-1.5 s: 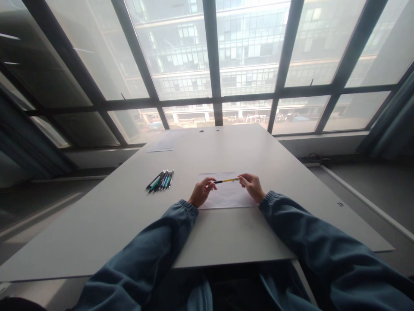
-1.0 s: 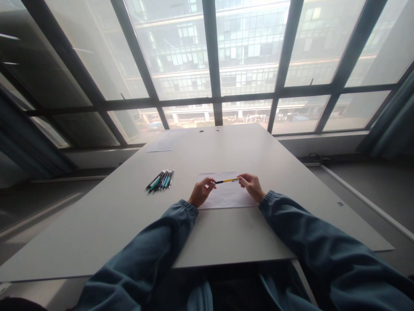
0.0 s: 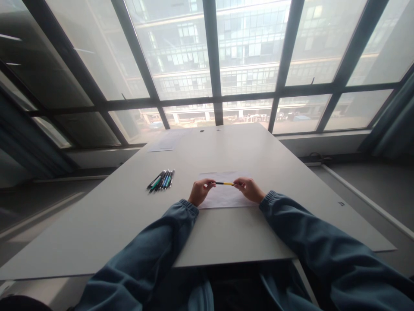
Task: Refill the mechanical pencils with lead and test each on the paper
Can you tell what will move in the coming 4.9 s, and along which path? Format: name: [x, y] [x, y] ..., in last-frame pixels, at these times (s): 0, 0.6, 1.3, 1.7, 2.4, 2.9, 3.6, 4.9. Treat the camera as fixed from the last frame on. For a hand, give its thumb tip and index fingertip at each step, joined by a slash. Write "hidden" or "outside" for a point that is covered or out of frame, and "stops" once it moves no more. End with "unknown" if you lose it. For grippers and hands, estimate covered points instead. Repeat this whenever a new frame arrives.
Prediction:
yellow pencil barrel with black grip: [227, 184] [228, 184] [229, 182] [234, 178] [239, 175] [235, 179] [241, 175] [239, 178]
thin refill stick: hidden hidden hidden [217, 180] [222, 175] [220, 181] [219, 178] [226, 182]
right hand: [235, 185]/[233, 185] [235, 184]/[234, 184] [237, 182]/[235, 183] [241, 178]/[239, 178] [245, 175]/[244, 175] [242, 178]/[239, 179] [247, 175]/[245, 176] [237, 184]/[236, 188]

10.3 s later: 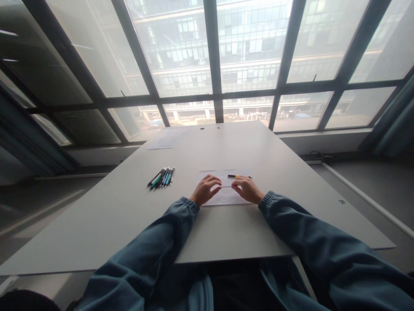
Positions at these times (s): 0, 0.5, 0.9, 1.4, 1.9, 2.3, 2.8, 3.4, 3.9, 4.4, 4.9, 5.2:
thin refill stick: [226, 187] [230, 180] [231, 180] [229, 181] [227, 184] [226, 185] [226, 185] [226, 186] [225, 186] [218, 177] [217, 176] [215, 173]
left hand: [221, 187]/[223, 187] [208, 183]/[215, 180] [210, 183]/[215, 184] [216, 183]/[215, 182] [219, 186]/[217, 184] [221, 187]/[219, 186] [221, 187]/[219, 185] [222, 187]/[223, 186] [221, 186]/[221, 188] [214, 179]/[215, 181] [212, 178]/[213, 179] [209, 176]/[211, 178]
right hand: [232, 186]/[233, 190] [236, 181]/[236, 184] [236, 181]/[235, 184] [235, 181]/[234, 185] [233, 183]/[233, 187] [233, 184]/[233, 188] [233, 184]/[233, 188] [231, 186]/[233, 190] [229, 186]/[230, 189] [240, 179]/[239, 177] [241, 178]/[240, 178] [243, 173]/[242, 173]

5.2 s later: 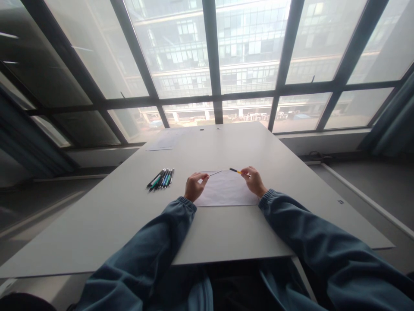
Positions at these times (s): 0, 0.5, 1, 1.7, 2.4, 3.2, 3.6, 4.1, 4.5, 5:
yellow pencil barrel with black grip: [240, 173] [239, 175] [238, 176] [231, 181] stops
thin refill stick: [214, 174] [215, 174] [216, 176] [217, 182] hidden hidden hidden hidden hidden hidden
left hand: [208, 177]/[210, 178] [209, 176]/[210, 178] [210, 178]/[212, 180] [215, 182]/[217, 183] [217, 183]/[218, 183] [218, 183]/[219, 180] [219, 184]/[218, 183] stops
right hand: [242, 173]/[241, 174] [240, 175]/[239, 176] [240, 176]/[239, 177] [234, 181]/[232, 183] [233, 182]/[232, 185] stops

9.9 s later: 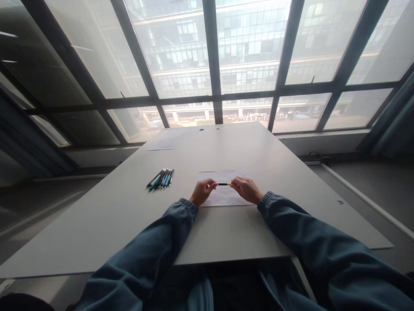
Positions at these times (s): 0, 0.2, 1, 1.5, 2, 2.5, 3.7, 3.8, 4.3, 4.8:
left hand: [218, 183]/[216, 188] [219, 184]/[217, 185] [215, 181]/[214, 193] [218, 184]/[217, 189] [221, 188]/[217, 183] [218, 183]/[216, 189] [220, 187]/[219, 188] [220, 186]/[219, 187] [215, 181]/[214, 180] [221, 188]/[220, 187]
right hand: [231, 185]/[233, 187] [231, 185]/[233, 187] [232, 185]/[233, 187] [232, 186]/[233, 187] [232, 185]/[233, 187] [232, 186]/[233, 187] [231, 186]/[233, 188] [231, 186]/[233, 188] [233, 184]/[231, 182] [239, 173]/[237, 175]

